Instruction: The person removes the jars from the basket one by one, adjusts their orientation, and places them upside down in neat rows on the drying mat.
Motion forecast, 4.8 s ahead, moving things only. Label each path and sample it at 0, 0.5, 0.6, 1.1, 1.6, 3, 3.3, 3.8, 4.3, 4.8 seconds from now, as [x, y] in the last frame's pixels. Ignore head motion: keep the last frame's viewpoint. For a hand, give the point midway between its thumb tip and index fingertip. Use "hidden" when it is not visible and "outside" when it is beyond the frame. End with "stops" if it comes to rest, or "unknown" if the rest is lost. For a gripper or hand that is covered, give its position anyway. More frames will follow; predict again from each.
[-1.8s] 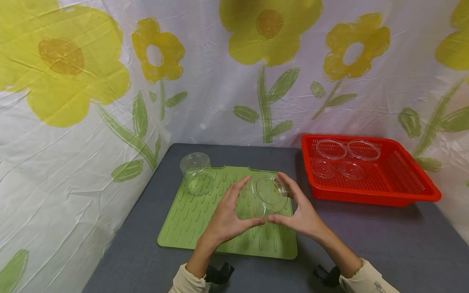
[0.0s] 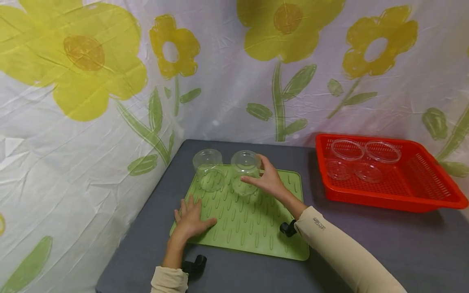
right hand: [246, 165] [244, 166] [244, 166] [258, 158] [297, 144] [343, 137] [340, 142] [344, 150] [344, 149] [344, 143]

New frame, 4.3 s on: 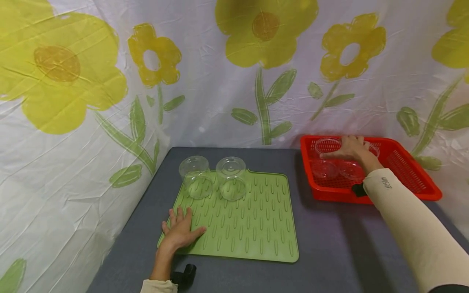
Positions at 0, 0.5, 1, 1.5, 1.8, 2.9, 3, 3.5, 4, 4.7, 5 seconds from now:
clear plastic jar: [326, 159] [328, 153] [331, 151] [338, 153] [340, 153] [288, 192] [286, 193] [283, 192] [272, 183] stops
right hand: [327, 149] [326, 144] [331, 141] [336, 142] [337, 142] [283, 184] [281, 185] [278, 185] [280, 185] [270, 183] [270, 184]

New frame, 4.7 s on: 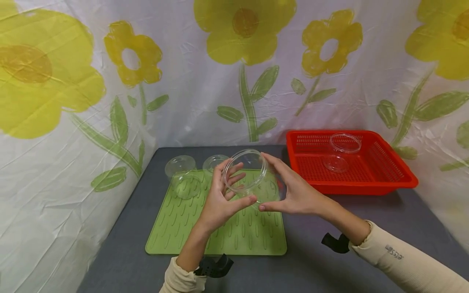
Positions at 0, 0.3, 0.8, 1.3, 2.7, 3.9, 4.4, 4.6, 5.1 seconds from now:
clear plastic jar: [253, 178] [252, 178] [255, 184] [253, 189] [262, 183] [258, 188] [263, 193] stops
left hand: [238, 175] [238, 175] [239, 178] [246, 179] [236, 176] [245, 183] [258, 196] [259, 197] [251, 193]
right hand: [255, 180] [254, 181] [256, 185] [254, 191] [274, 174] [269, 178] [262, 185] [262, 187] [266, 186]

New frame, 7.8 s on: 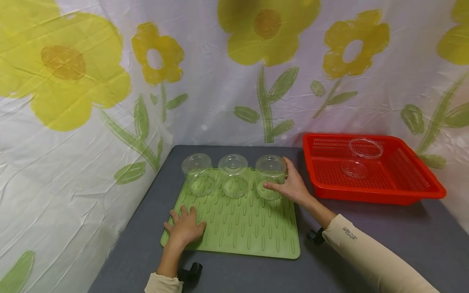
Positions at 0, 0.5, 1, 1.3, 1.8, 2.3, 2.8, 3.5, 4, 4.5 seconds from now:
right hand: [270, 169] [278, 164] [310, 146] [332, 138] [357, 135] [362, 138] [366, 146] [364, 150] [362, 150] [358, 152]

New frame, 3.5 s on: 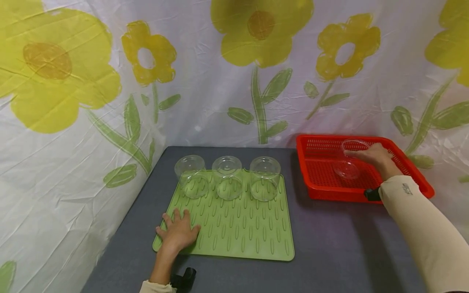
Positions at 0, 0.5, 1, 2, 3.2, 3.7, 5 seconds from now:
clear plastic jar: [352, 159] [351, 159] [352, 159] [351, 149] [325, 163] [295, 180] [270, 192]
right hand: [356, 151] [354, 151] [351, 153] [345, 140] [324, 150] [293, 168] [277, 187]

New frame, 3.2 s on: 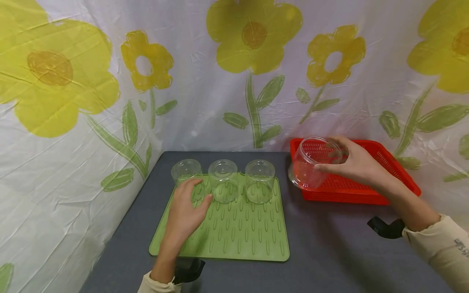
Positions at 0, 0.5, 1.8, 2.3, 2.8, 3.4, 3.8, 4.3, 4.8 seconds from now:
clear plastic jar: [314, 163] [287, 179] [264, 191] [265, 196] [267, 197] [269, 202] [267, 205] [266, 206] [262, 205]
left hand: [203, 187] [241, 182] [253, 190] [254, 191] [254, 193] [254, 193] [259, 196] [261, 198] [250, 194]
right hand: [315, 151] [285, 169] [271, 188] [269, 196] [269, 197] [269, 202] [267, 207] [265, 209] [271, 203]

